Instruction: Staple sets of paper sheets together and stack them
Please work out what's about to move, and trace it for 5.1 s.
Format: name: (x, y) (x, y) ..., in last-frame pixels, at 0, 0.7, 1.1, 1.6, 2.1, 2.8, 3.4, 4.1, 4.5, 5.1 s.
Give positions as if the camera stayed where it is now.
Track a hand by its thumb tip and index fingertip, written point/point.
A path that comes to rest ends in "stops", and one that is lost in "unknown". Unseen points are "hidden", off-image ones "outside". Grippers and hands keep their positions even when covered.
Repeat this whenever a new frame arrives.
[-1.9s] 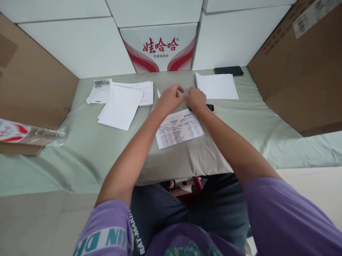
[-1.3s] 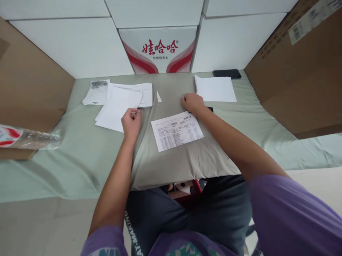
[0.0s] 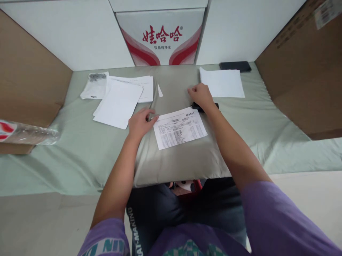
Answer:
printed paper set: (180, 128) (179, 127) (179, 128) (180, 129) (177, 126) (172, 122) (178, 111) (227, 72) (229, 80) (231, 85)
left hand: (156, 118)/(154, 114) (159, 121)/(153, 118) (159, 121)/(154, 120) (159, 121)/(154, 120) (159, 120)/(155, 117) (148, 108)/(147, 111) (152, 110)/(151, 107) (155, 112)/(156, 111) (155, 112)/(156, 111) (138, 111)/(128, 103)
right hand: (189, 89)/(191, 95) (195, 85)/(195, 92) (200, 75)/(200, 86) (194, 118)/(201, 122) (189, 122)/(185, 115) (193, 122)/(190, 122) (205, 105)/(203, 105) (238, 89)/(243, 87) (243, 88)/(240, 83) (241, 86)/(254, 79)

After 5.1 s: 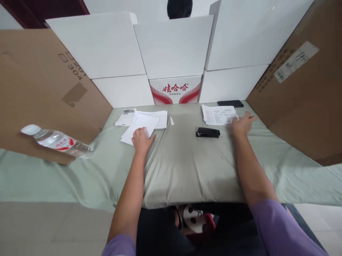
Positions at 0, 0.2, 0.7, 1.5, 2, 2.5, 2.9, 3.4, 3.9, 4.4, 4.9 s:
printed paper set: (141, 126) (141, 126) (141, 126) (141, 126) (140, 127) (137, 128) (131, 135) (152, 121) (175, 136) (177, 139) (179, 142)
left hand: (154, 135)/(147, 129) (152, 135)/(146, 130) (151, 133)/(149, 133) (151, 135)/(148, 132) (147, 134)/(146, 134) (139, 129)/(138, 133) (140, 135)/(139, 135) (144, 127)/(140, 122) (164, 134)/(161, 132) (162, 133)/(161, 132) (166, 135)/(165, 133)
right hand: (235, 117)/(244, 112) (234, 113)/(240, 108) (193, 136)/(192, 135) (224, 125)/(222, 126) (221, 125)/(220, 127) (217, 125)/(215, 126) (208, 128)/(206, 129) (184, 142)/(183, 140) (191, 134)/(187, 135) (193, 132)/(191, 135) (197, 132)/(196, 135)

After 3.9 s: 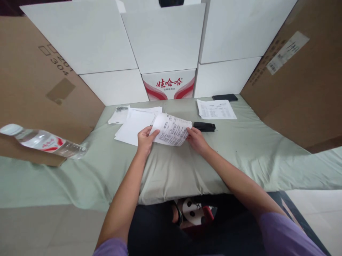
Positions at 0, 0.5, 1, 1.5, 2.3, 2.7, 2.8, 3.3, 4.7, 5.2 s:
printed paper set: (170, 130) (172, 134) (175, 137) (172, 138) (179, 124) (172, 136) (174, 130) (177, 130) (176, 127) (176, 127)
left hand: (159, 130)/(157, 127) (157, 128)/(156, 128) (161, 131)/(161, 129) (167, 133)/(165, 128) (164, 133)/(165, 131) (156, 130)/(155, 125) (158, 129)/(159, 127) (159, 128)/(160, 125) (163, 131)/(163, 129) (162, 130)/(163, 130)
right hand: (187, 128)/(182, 130) (189, 126)/(187, 130) (193, 126)/(192, 130) (184, 131)/(185, 136) (197, 121)/(193, 115) (192, 129)/(191, 129) (193, 125)/(191, 126) (195, 123)/(193, 124) (191, 131)/(191, 129) (191, 129)/(188, 127)

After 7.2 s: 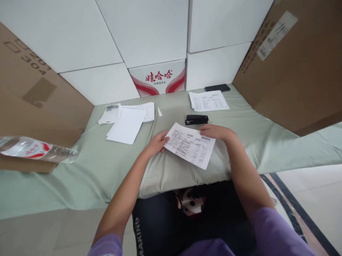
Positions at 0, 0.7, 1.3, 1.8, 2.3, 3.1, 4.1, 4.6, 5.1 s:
printed paper set: (190, 145) (202, 143) (201, 142) (199, 142) (193, 142) (190, 142) (193, 142) (190, 139) (188, 138)
left hand: (172, 138)/(173, 134) (180, 135)/(181, 129) (178, 135)/(180, 131) (177, 133)/(179, 130) (177, 133)/(179, 130) (177, 134)/(179, 131) (177, 135)/(179, 131) (177, 134)/(179, 131) (171, 133)/(172, 128)
right hand: (201, 136)/(201, 138) (210, 135)/(208, 137) (210, 133)/(210, 136) (208, 113)/(211, 114) (185, 105)/(187, 102) (186, 110)/(186, 109) (186, 110)/(185, 111) (188, 106)/(186, 108) (188, 99)/(187, 102)

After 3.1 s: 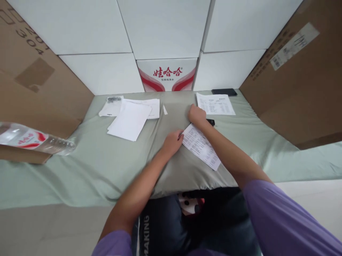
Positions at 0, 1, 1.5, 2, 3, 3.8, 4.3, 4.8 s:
printed paper set: (200, 146) (203, 147) (201, 144) (197, 142) (150, 105) (182, 90) (245, 84) (231, 96)
left hand: (182, 135)/(184, 132) (182, 136)/(184, 132) (182, 135)/(185, 132) (176, 133)/(178, 128) (132, 119)/(129, 117) (154, 119)/(151, 119) (170, 127)/(169, 125) (170, 128)/(169, 126)
right hand: (193, 111)/(192, 110) (193, 111)/(191, 111) (195, 107)/(193, 109) (197, 100)/(195, 103) (178, 107)/(178, 112) (197, 97)/(196, 101) (238, 99)/(237, 102) (231, 108)/(229, 108)

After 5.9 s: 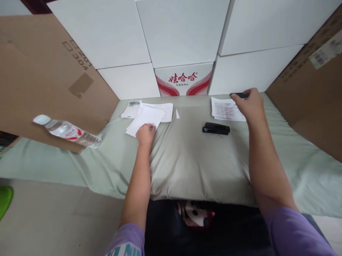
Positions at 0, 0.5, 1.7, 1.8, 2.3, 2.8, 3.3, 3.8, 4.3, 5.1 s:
white paper sheet: (146, 119) (146, 119) (187, 118) (187, 119) (184, 121) (183, 114) (183, 115) (193, 121) (190, 125) (190, 122)
white paper sheet: hidden hidden (146, 119) (145, 119) (170, 119) (179, 119) (179, 120) (192, 129) (191, 126) (192, 122)
left hand: (155, 127)/(154, 128) (153, 126)/(153, 127) (155, 126)/(153, 126) (153, 126)/(152, 127) (163, 124)/(161, 120) (184, 131)/(185, 127) (168, 120)/(167, 121) (179, 127)/(174, 129) (184, 131)/(183, 127) (182, 130)/(184, 129)
right hand: (232, 97)/(242, 93) (199, 109)/(203, 108) (191, 121)/(190, 120) (191, 121)/(190, 120) (184, 124)/(183, 124) (185, 124)/(182, 125) (189, 121)/(188, 119) (198, 131)/(198, 128) (196, 131)/(196, 131) (196, 130)/(194, 129)

